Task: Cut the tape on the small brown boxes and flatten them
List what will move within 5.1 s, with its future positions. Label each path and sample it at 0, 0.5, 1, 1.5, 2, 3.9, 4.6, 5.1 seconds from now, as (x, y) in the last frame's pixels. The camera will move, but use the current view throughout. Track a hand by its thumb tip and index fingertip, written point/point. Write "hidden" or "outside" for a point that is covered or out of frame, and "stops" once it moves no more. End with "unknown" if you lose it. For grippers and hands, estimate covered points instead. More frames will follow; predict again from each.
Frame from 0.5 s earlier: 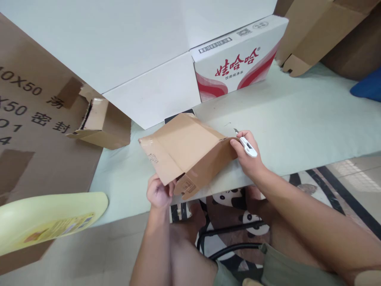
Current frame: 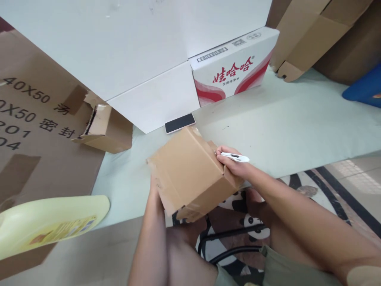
small brown cardboard box: (192, 173) (186, 168) (190, 162) (187, 157) hidden (137, 165) hidden hidden
small brown cardboard box: (107, 129) (107, 129) (107, 129) (107, 129) (107, 129) (204, 181) (204, 168) (197, 145)
white utility knife: (232, 156) (241, 139) (237, 138) (234, 136) (230, 134) (230, 134) (230, 134) (221, 144)
right hand: (216, 158)/(220, 159) (238, 142)/(233, 134) (235, 141)/(219, 146) (228, 162)/(225, 157) unknown

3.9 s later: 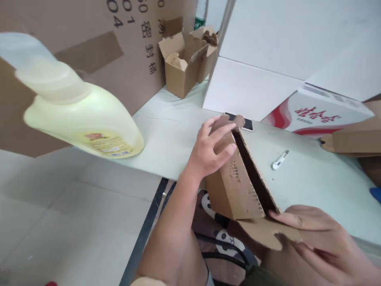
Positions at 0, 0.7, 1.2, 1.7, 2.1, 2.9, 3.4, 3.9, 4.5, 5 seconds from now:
small brown cardboard box: (241, 181) (237, 170) (237, 147) (237, 129) (256, 134) (244, 141) (225, 111) (233, 115) (224, 109) (236, 119)
white utility knife: (280, 160) (280, 160) (267, 161) (279, 167) (305, 177) (322, 164) (268, 165) (271, 164) (267, 168) (278, 169)
left hand: (230, 142)/(232, 131) (227, 134)/(230, 131) unknown
right hand: (295, 235)/(270, 232) (309, 201)/(305, 200) (273, 168)/(273, 165) (283, 163)/(268, 162) (296, 177)/(292, 180) (312, 168)/(299, 168) (278, 178)/(264, 177) (277, 176)/(263, 166) (274, 181)/(259, 170) (284, 181)/(270, 168)

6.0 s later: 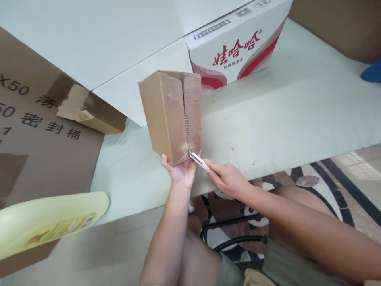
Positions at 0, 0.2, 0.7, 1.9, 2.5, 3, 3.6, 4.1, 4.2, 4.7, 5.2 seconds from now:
small brown cardboard box: (173, 116) (165, 120) (157, 130) (173, 126) (206, 148) (202, 153) (199, 149) (200, 149) (199, 152) (213, 156) outside
white utility knife: (199, 161) (197, 165) (218, 141) (226, 149) stops
left hand: (160, 152)/(175, 142) (154, 154)/(168, 144) (141, 159)/(154, 147) (171, 152)/(188, 142) (173, 157)/(183, 152) (170, 158)/(178, 148) (167, 154)/(176, 148) (173, 156)/(182, 147) (170, 158)/(179, 146) (166, 159)/(175, 150) (164, 153)/(175, 149)
right hand: (208, 171)/(199, 165) (205, 176)/(195, 171) (224, 155)/(218, 146) (212, 164)/(202, 151) (235, 146)/(238, 123) (238, 147)/(241, 127) (239, 145)/(243, 124) (244, 141)/(235, 133) (245, 146)/(234, 149) (257, 144)/(255, 144) (371, 94)/(376, 107)

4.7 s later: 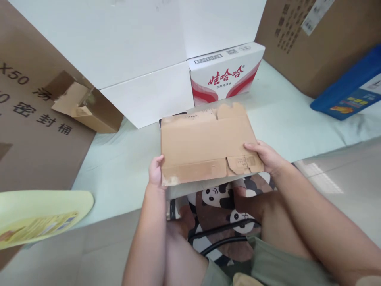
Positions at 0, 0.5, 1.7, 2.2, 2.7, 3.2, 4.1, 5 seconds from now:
small brown cardboard box: (208, 145) (338, 73) hidden hidden (272, 53) stops
small brown cardboard box: (91, 110) (91, 110) (94, 121) (106, 148) (189, 154) (189, 153) (190, 158) (172, 138)
left hand: (164, 156)/(172, 149) (162, 150)/(172, 148) (115, 164)/(116, 163) (80, 189)/(81, 188) (124, 168)/(157, 151) (159, 148)/(156, 138) (130, 161)/(162, 165) (147, 151)/(161, 153)
right hand: (241, 146)/(239, 147) (311, 116)/(315, 125) (88, 125)/(88, 125) (116, 153)/(123, 158) (211, 154)/(220, 138) (220, 158)/(212, 147) (218, 150)/(219, 143) (205, 170)/(194, 153)

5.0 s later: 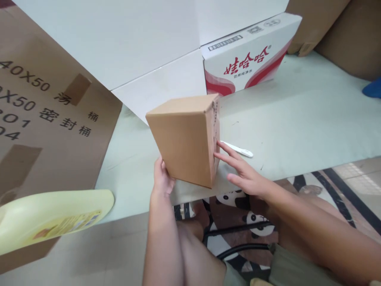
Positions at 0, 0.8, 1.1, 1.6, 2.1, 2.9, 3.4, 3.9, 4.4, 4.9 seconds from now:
small brown cardboard box: (186, 139) (183, 132) (179, 131) (182, 133) (178, 131) (184, 134) stops
white utility knife: (238, 149) (228, 147) (229, 142) (225, 146) (231, 151) (225, 155) (226, 154) (229, 153) (227, 148) (227, 150)
left hand: (160, 154)/(174, 155) (161, 155)/(172, 145) (161, 153)/(170, 143) (163, 156)/(168, 148) (158, 154)/(170, 142) (166, 154)/(172, 145) (164, 152)/(173, 144) (164, 153)/(173, 145) (166, 154)/(172, 147) (162, 156)/(167, 149)
right hand: (225, 178)/(212, 156) (237, 150)/(237, 151) (242, 145)/(237, 151) (240, 152)/(231, 152) (239, 155)/(233, 153) (238, 157)/(237, 158) (237, 157)/(234, 158) (236, 158)/(235, 155) (238, 153)/(231, 155) (241, 153)/(231, 152)

